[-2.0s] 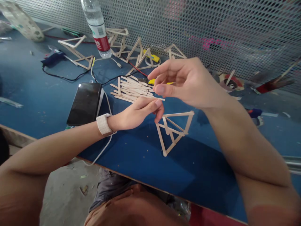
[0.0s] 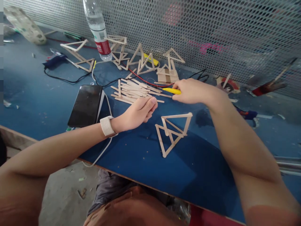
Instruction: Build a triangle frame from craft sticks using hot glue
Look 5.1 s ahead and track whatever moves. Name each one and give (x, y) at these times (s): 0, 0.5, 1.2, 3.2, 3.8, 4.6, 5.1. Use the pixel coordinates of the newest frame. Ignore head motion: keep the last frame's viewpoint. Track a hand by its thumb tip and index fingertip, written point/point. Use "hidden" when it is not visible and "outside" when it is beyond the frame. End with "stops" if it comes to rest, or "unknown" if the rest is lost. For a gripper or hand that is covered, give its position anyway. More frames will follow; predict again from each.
yellow utility knife: (173, 91) (202, 84) (189, 87) hidden (192, 86) (197, 77) (205, 71)
left hand: (160, 95)/(149, 111) (164, 96)/(148, 111) (157, 111)/(152, 116) (156, 107)/(150, 115) (157, 114)/(151, 118) (151, 101)/(152, 104) (159, 112)/(154, 115)
right hand: (172, 98)/(172, 94) (188, 86)/(196, 91) (177, 89)/(192, 92) unknown

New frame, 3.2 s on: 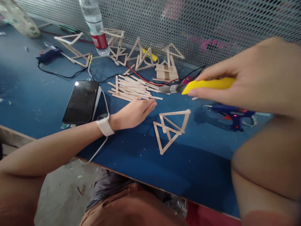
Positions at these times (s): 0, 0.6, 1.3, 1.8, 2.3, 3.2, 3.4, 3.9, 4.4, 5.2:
yellow utility knife: hidden (190, 81) (194, 71) (203, 65) (214, 58) (163, 86) stops
left hand: (154, 103)/(147, 112) (155, 111)/(149, 115) (149, 97)/(150, 100) (157, 108)/(152, 112) (156, 107)/(151, 111) (153, 103)/(162, 103) (153, 99)/(160, 102) (153, 99)/(162, 97) (150, 100)/(152, 97) (148, 103)/(154, 90)

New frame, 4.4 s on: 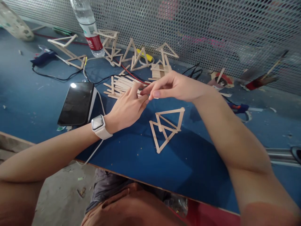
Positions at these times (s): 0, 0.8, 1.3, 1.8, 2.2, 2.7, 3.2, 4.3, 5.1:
craft stick triangle frame: (166, 127) (166, 127) (166, 127) (165, 132) (169, 134) (168, 131) (168, 133) (169, 130) (170, 130)
left hand: (145, 100)/(148, 96) (144, 103)/(149, 90) (157, 116)/(165, 111) (155, 116)/(163, 118) (156, 132)/(171, 133) (163, 149)/(169, 160) (163, 150)/(167, 157) (159, 145)/(167, 148) (167, 151)/(173, 154)
right hand: (149, 98)/(150, 99) (153, 73)/(156, 76) (201, 84)/(191, 96) (180, 128)/(174, 134) (175, 143)/(172, 147) (173, 144)/(172, 150) (183, 160)/(185, 169) (174, 156)/(174, 163) (165, 149)/(161, 152)

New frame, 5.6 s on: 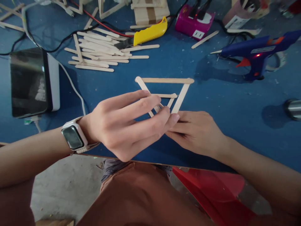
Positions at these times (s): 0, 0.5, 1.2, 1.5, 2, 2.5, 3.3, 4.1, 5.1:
craft stick triangle frame: (165, 97) (163, 106) (153, 119) (154, 119) (159, 123) (159, 124) (158, 124) (161, 125) (160, 126)
left hand: (157, 122)/(170, 127) (160, 106)/(169, 94) (167, 104)/(166, 107) (168, 107)/(165, 103) (167, 106)/(169, 107) (167, 107)/(168, 110) (167, 112)/(179, 105) (167, 110)/(172, 106) (168, 112)/(181, 111)
right hand: (163, 123)/(158, 130) (172, 116)/(177, 97) (168, 94)/(163, 101) (169, 95)/(160, 106) (169, 96)/(165, 109) (167, 98)/(163, 110) (163, 101)/(163, 103) (159, 104)/(160, 103) (150, 106)/(163, 95)

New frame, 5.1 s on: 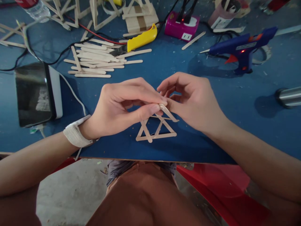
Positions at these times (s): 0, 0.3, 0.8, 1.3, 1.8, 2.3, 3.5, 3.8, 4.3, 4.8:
blue hot glue gun with red trigger: (242, 48) (242, 48) (242, 48) (242, 48) (242, 48) (242, 48) (242, 48) (242, 48) (242, 48) (247, 44)
left hand: (163, 110)/(174, 108) (164, 112)/(175, 113) (163, 109)/(173, 111) (163, 111)/(170, 107) (159, 104)/(166, 102) (161, 108)/(164, 109) (159, 105)/(163, 109) (160, 104)/(164, 107) (161, 103)/(164, 106) (159, 102)/(166, 103)
right hand: (147, 106)/(158, 95) (146, 105)/(164, 86) (151, 120)/(163, 107) (155, 108)/(157, 109) (186, 87)/(173, 99) (157, 101)/(157, 100) (155, 106)/(156, 108) (159, 102)/(154, 99) (162, 100)/(167, 75) (258, 91)/(234, 103)

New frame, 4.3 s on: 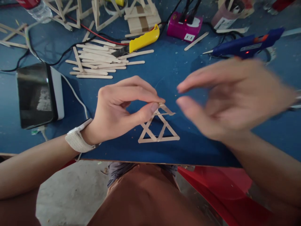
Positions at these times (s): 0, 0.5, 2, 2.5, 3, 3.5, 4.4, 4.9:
craft stick triangle frame: (159, 125) (162, 125) (160, 121) (160, 122) (157, 119) (157, 120) (155, 120) (152, 120)
blue hot glue gun with red trigger: (246, 46) (253, 45) hidden hidden (208, 125) (200, 125) stops
left hand: (164, 105)/(168, 108) (163, 104)/(170, 106) (157, 97)/(164, 99) (157, 96)/(163, 97) (156, 90)/(159, 92) (157, 92)/(161, 94) stops
right hand: (166, 102)/(172, 77) (266, 93)/(239, 105) unknown

